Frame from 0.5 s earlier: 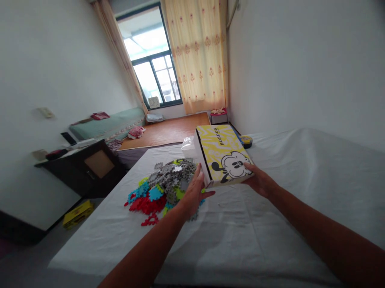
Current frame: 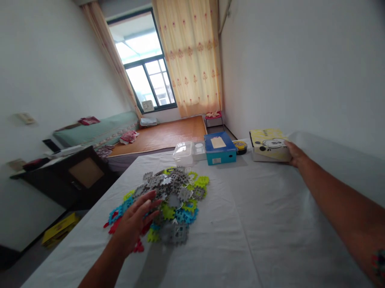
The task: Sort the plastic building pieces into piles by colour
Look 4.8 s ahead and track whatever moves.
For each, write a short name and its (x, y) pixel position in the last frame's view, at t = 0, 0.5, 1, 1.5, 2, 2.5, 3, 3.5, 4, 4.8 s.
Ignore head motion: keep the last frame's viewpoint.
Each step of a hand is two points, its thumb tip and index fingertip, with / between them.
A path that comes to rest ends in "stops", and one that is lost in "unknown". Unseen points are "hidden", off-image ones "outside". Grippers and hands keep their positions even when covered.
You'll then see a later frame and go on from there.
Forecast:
yellow cartoon shoebox: (235, 157) (248, 150) (259, 144) stops
heap of mixed-colour building pieces: (164, 204) (164, 204) (164, 204) (164, 204) (168, 207) (196, 206) (224, 208) (219, 209) (219, 202) (221, 203)
left hand: (151, 201)/(154, 194) (135, 216)/(137, 210) (117, 220)/(118, 216) unknown

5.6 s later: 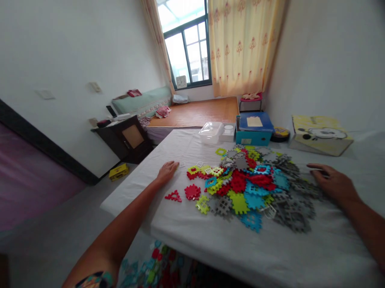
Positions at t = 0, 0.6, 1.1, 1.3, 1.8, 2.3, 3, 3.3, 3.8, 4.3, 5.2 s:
heap of mixed-colour building pieces: (253, 184) (251, 182) (247, 185) (246, 183) (248, 187) (251, 188) (251, 192) (250, 193) (250, 189) (244, 188) (244, 190)
left hand: (177, 163)/(179, 164) (243, 157)/(244, 152) (193, 185)/(192, 176) (197, 187)/(196, 179) (201, 153)/(200, 150) (212, 156)/(216, 157) (209, 156)/(213, 156) (209, 155)/(213, 155) (210, 155)/(214, 154) (212, 154)/(215, 156) (209, 153)/(212, 154)
right hand: (311, 171)/(306, 166) (296, 168)/(290, 164) (307, 162)/(293, 158) (309, 163)/(296, 160) (307, 165)/(296, 163) (273, 139)/(266, 141) (226, 142)/(231, 144) (225, 146)/(229, 149) (315, 208)/(306, 173) (285, 164)/(280, 154) (321, 143)/(347, 129)

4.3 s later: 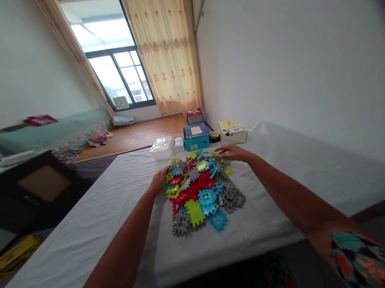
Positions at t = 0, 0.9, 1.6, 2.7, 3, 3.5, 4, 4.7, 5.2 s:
grey square building piece: hidden (219, 155) (219, 155) (229, 145) (226, 143) stops
grey square building piece: hidden hidden hidden hidden (213, 156) (213, 150) (226, 143) stops
grey square building piece: hidden hidden hidden hidden hidden hidden hidden (215, 159) (221, 151)
right hand: (219, 158)/(216, 152) (236, 138)/(243, 127) (233, 135)/(234, 131) (230, 148)/(228, 146) (215, 159)/(211, 156) (219, 151)/(218, 151) (237, 145)/(237, 142) (220, 163)/(213, 159) (219, 157)/(217, 153)

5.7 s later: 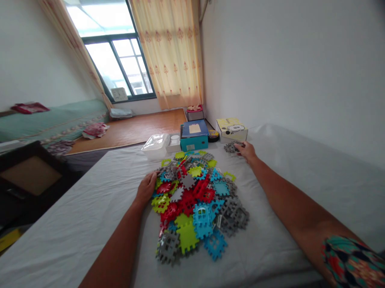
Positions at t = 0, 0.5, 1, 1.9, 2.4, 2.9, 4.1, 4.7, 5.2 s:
grey square building piece: hidden hidden hidden (199, 163) (204, 157) (220, 150) (232, 148) hidden hidden
right hand: (234, 145)/(236, 143) (239, 144)/(242, 142) (240, 144)/(243, 139) (202, 167)/(197, 157) (209, 156)/(206, 153) (222, 146)/(222, 148) (222, 162)/(215, 159) (231, 150)/(227, 145) (224, 162)/(220, 154)

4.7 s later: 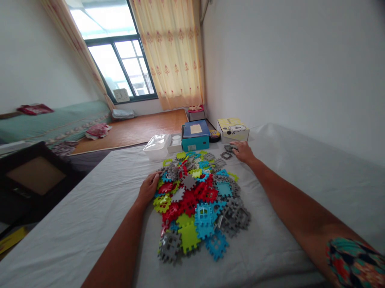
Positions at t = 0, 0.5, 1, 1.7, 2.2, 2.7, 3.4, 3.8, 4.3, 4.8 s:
grey frame building piece: (210, 157) (210, 157) (210, 157) (215, 156) (239, 150) (238, 147) hidden hidden hidden hidden
lime green building piece: hidden hidden hidden hidden hidden hidden (212, 164) (212, 164) (221, 152) (265, 148)
right hand: (233, 150)/(228, 145) (225, 162)/(222, 154) (232, 158)/(224, 158) (219, 158)/(217, 156) (244, 152)/(238, 152) (221, 159)/(216, 156) (227, 150)/(230, 150) (223, 154)/(220, 151) (225, 152)/(224, 149) (270, 147)/(272, 143)

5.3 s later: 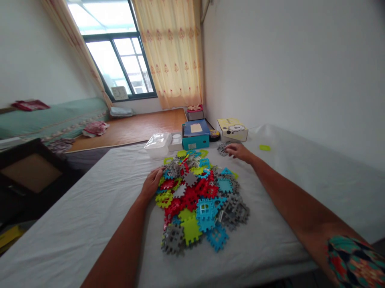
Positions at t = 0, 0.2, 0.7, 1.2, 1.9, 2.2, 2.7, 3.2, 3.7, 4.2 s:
blue square building piece: (205, 162) (204, 162) (201, 161) (262, 164) (282, 160) (285, 162) (288, 166) stops
blue triangular building piece: (226, 172) (226, 172) (226, 172) (226, 172) (226, 172) (226, 172) (225, 171) (284, 159) (288, 161) (288, 161)
grey square building piece: hidden hidden hidden hidden hidden hidden hidden (217, 170) (217, 169) (233, 152)
right hand: (229, 150)/(226, 150) (206, 164)/(205, 158) (204, 165)/(201, 158) (265, 158)/(265, 156) (280, 163)/(288, 154) (284, 165)/(284, 160) (227, 174)/(221, 169) (290, 157)/(291, 154) (222, 174)/(219, 168) (233, 151)/(233, 153)

